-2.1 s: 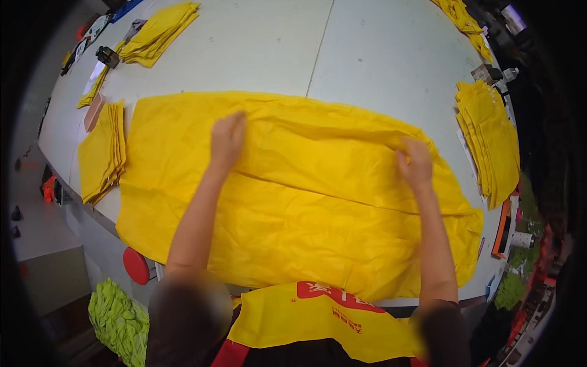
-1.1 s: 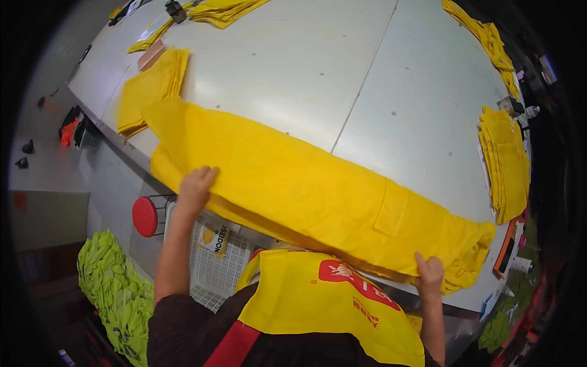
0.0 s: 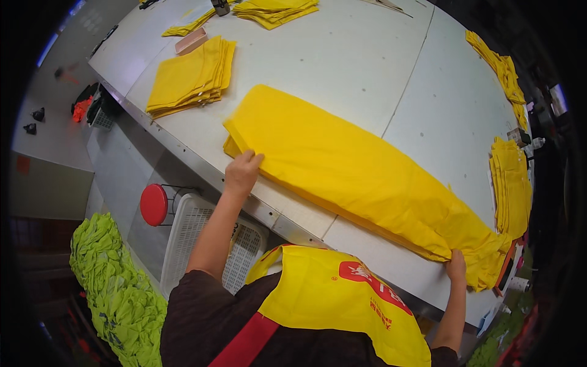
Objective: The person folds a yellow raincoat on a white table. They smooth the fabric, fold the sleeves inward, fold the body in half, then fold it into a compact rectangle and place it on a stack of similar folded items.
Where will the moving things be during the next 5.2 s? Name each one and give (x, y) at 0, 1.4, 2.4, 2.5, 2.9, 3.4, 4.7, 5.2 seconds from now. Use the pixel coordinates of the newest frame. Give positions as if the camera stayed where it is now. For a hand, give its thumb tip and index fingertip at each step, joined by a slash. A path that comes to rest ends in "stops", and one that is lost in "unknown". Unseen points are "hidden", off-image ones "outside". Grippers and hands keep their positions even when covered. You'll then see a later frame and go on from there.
yellow raincoat: (362, 179) (373, 182) (399, 202) (394, 197) (381, 197) (381, 194) (395, 200) (388, 200)
left hand: (255, 160)/(260, 155) (274, 126)/(282, 110) (357, 222)/(366, 199) (369, 232)/(379, 209) (334, 183)/(334, 164) (310, 172)/(309, 156) (322, 183)/(321, 169) (310, 217)/(310, 205)
right hand: (451, 260)/(453, 255) (276, 159)/(287, 152) (269, 145)/(268, 147) (247, 131)/(250, 131) (416, 150)/(425, 148) (444, 224)/(450, 217) (449, 236)/(445, 225) (442, 236)/(440, 230)

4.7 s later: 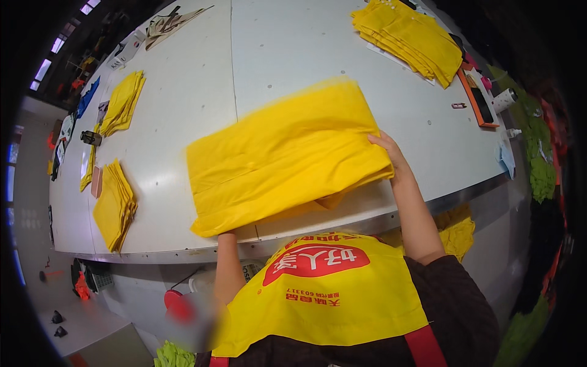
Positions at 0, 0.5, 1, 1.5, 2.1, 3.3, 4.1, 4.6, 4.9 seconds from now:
yellow raincoat: (287, 158) (280, 164) (284, 165) (277, 169) (276, 174) (333, 160) (291, 169) (292, 175) (299, 177)
left hand: (233, 198)/(224, 189) (240, 230)/(235, 222) (258, 159)/(237, 141) (228, 171)/(214, 156) (197, 192)/(198, 185) (324, 190)/(311, 155) (282, 202)/(276, 190) (293, 213)/(295, 206) (298, 217)/(297, 211)
right hand: (362, 137)/(353, 132) (362, 142)/(360, 137) (321, 151)/(328, 124) (310, 150)/(322, 124) (262, 173)/(269, 154) (410, 161)/(407, 159) (326, 182)/(315, 183) (309, 193)/(304, 187) (298, 138)/(300, 120)

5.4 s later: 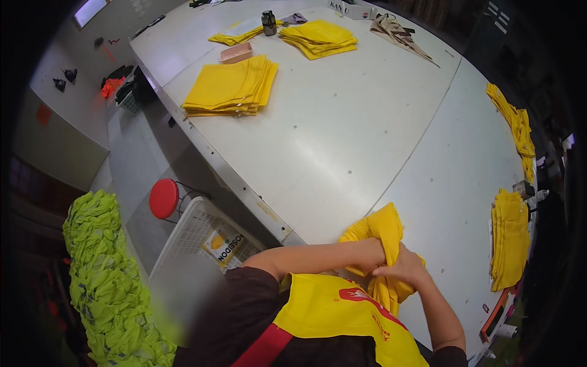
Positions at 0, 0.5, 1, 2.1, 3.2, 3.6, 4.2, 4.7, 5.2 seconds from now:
yellow raincoat: (383, 248) (400, 268) (414, 277) (423, 272) (399, 253) (392, 265) (389, 274) (392, 271) (403, 240)
yellow zippered POSEIDON packaging bag: (225, 84) (225, 84) (232, 84) (366, 200) (391, 186) (411, 197) (420, 216) (414, 227) (419, 214)
left hand: (377, 270)/(383, 265) (325, 132)/(326, 126) (258, 94)/(255, 97) (360, 232)/(359, 229) (379, 230)/(380, 227) (367, 250)/(374, 233) (359, 267)/(365, 260) (344, 275)/(357, 258) (381, 250)/(384, 254)
right hand: (378, 271)/(391, 246) (400, 277)/(411, 259) (412, 283)/(422, 267) (424, 281)/(432, 264) (401, 250)/(406, 241) (401, 248)/(403, 230) (409, 247)/(416, 232) (423, 233)/(430, 224) (417, 238)/(426, 226)

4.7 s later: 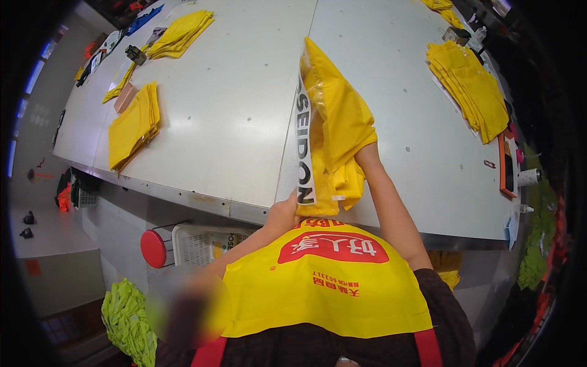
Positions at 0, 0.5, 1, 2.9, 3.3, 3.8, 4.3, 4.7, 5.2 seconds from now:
yellow raincoat: (341, 179) (328, 144) (330, 141) (357, 139) (374, 135) (369, 125) (354, 127) (344, 134) (336, 150)
yellow zippered POSEIDON packaging bag: (330, 124) (328, 110) (333, 106) (314, 113) (325, 111) (319, 103) (310, 101) (310, 97) (323, 110)
left hand: (301, 211)/(302, 189) (323, 167)/(331, 169) (324, 169)/(327, 170) (338, 134)/(321, 136) (351, 143)/(336, 145) (342, 133)/(326, 137) (330, 129)/(316, 132) (311, 139)/(313, 121) (301, 152)/(308, 128)
right hand: (345, 124)/(350, 111) (340, 132)/(346, 116) (335, 161)/(333, 147) (309, 146)/(310, 136) (329, 107)/(330, 91) (315, 95)/(318, 82) (294, 123)/(297, 109) (319, 119)/(318, 104) (340, 131)/(347, 126)

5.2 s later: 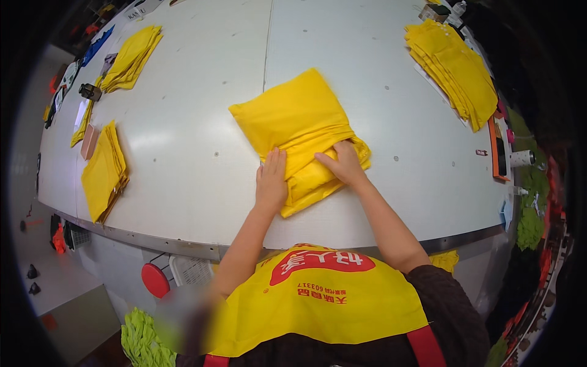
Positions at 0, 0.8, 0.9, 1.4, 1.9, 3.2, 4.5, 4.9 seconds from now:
yellow raincoat: (316, 172) (327, 165) (323, 169) (318, 174) (292, 191) (273, 180) (265, 198) (279, 197)
yellow zippered POSEIDON packaging bag: (295, 128) (299, 129) (299, 131) (304, 135) (296, 145) (289, 151) (273, 162) (273, 168)
left hand: (279, 178)/(282, 151) (342, 151)/(334, 124) (339, 152)/(330, 120) (294, 163)/(295, 148) (257, 187)/(254, 175) (278, 204)/(273, 201) (319, 216)/(319, 209) (323, 219)/(320, 214)
right hand: (318, 153)/(325, 142) (353, 135)/(357, 135) (349, 145)/(353, 145) (347, 160)/(350, 162) (304, 203)/(291, 185) (294, 182)/(274, 167) (260, 200)/(244, 191) (313, 193)/(299, 152)

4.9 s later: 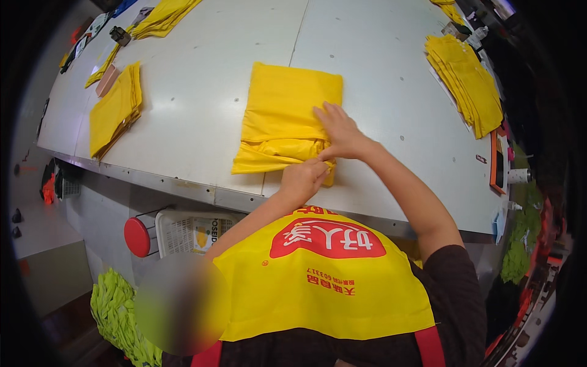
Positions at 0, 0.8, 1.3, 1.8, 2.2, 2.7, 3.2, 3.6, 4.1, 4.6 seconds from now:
yellow zippered POSEIDON packaging bag: (291, 117) (289, 125) (293, 129) (294, 129) (295, 130) (306, 132) (286, 133) (214, 211) (221, 266) (219, 261)
left hand: (329, 173)/(327, 169) (311, 162)/(309, 159) (324, 166)/(322, 162) (325, 163)/(323, 159) (254, 149)/(242, 141) (254, 157)/(267, 161) (251, 163)/(255, 149) (173, 267)/(179, 250) (212, 306)/(216, 294) (208, 293)/(212, 293)
right hand: (321, 151)/(316, 110) (323, 156)/(325, 152) (335, 154)/(341, 140) (341, 161)/(343, 164) (331, 157)/(336, 161) (271, 156)/(275, 154) (322, 143)/(324, 126) (266, 227)/(233, 207) (218, 259)/(217, 251) (220, 245)/(213, 230)

